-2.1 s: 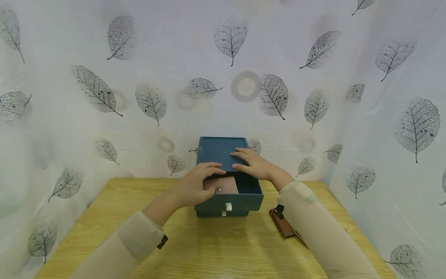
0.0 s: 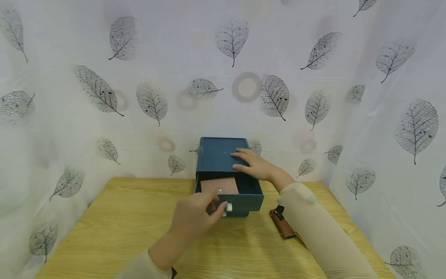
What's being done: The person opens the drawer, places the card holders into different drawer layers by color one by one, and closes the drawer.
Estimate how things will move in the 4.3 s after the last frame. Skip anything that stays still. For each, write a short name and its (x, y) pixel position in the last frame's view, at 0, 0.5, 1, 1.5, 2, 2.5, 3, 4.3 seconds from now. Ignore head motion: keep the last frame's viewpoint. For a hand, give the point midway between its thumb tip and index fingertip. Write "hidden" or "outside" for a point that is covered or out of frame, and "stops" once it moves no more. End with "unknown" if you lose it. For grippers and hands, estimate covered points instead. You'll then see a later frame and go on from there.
blue drawer with white pull tab: (229, 201) (229, 201) (230, 202) (229, 200) (229, 196) (228, 190) (228, 185) (228, 181)
left hand: (221, 205) (225, 212) (228, 214) (228, 212) (228, 207) (228, 200) (228, 195) (226, 190)

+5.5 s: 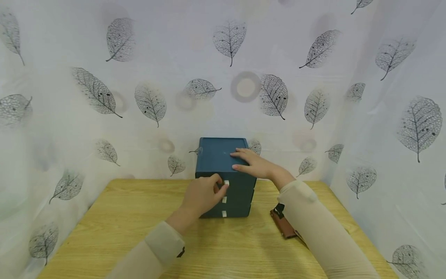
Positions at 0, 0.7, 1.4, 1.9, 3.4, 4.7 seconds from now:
left hand: (224, 187) (219, 166) (225, 167) stops

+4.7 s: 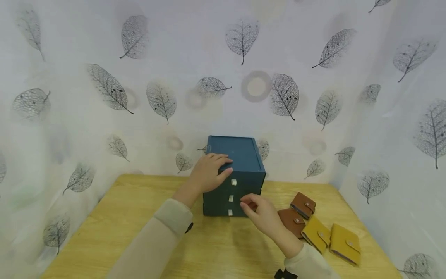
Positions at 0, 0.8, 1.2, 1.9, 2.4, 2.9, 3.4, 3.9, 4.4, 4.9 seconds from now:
blue drawer with white pull tab: (231, 197) (231, 197) (231, 197) (232, 197) (231, 200) (231, 206) (232, 211) (232, 215) (233, 219) (233, 223)
right hand: (240, 204) (232, 202) (230, 201) (230, 203) (230, 208) (231, 217) (232, 223) (232, 228) (232, 233) (232, 238)

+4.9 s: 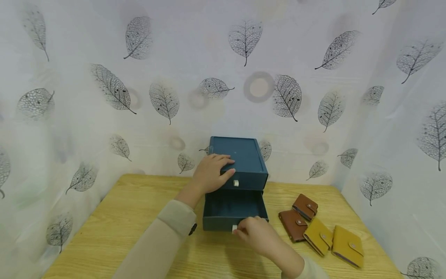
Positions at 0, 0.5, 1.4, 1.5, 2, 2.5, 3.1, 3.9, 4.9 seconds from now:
right hand: (235, 239) (236, 239) (270, 235) (274, 234) (289, 227) (291, 219) (289, 215) (288, 217) (286, 221)

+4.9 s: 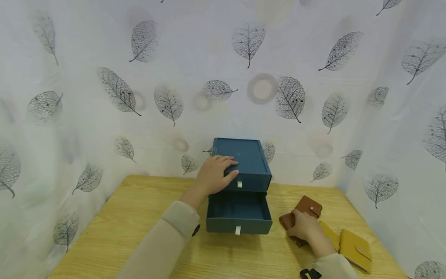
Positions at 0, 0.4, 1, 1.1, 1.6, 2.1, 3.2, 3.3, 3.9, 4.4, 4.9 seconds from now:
brown leather card holder: (295, 228) (295, 227) (294, 213) (294, 211) (299, 201) (297, 193) (263, 194) (261, 195) (254, 203) (248, 206) (241, 210)
right hand: (289, 223) (289, 220) (290, 207) (290, 205) (295, 194) (293, 186) (257, 194) (255, 194) (247, 205) stops

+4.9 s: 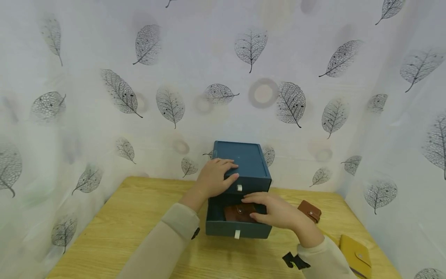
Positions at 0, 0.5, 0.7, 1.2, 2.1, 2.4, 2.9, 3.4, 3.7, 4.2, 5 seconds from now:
brown leather card holder: (309, 212) (309, 212) (309, 212) (309, 212) (309, 212) (309, 212) (309, 212) (309, 212) (306, 215) (305, 214) (299, 212)
right hand: (245, 209) (250, 209) (253, 208) (265, 207) (293, 199) (298, 197) (303, 197) (305, 201) (305, 203) (303, 208) (295, 212)

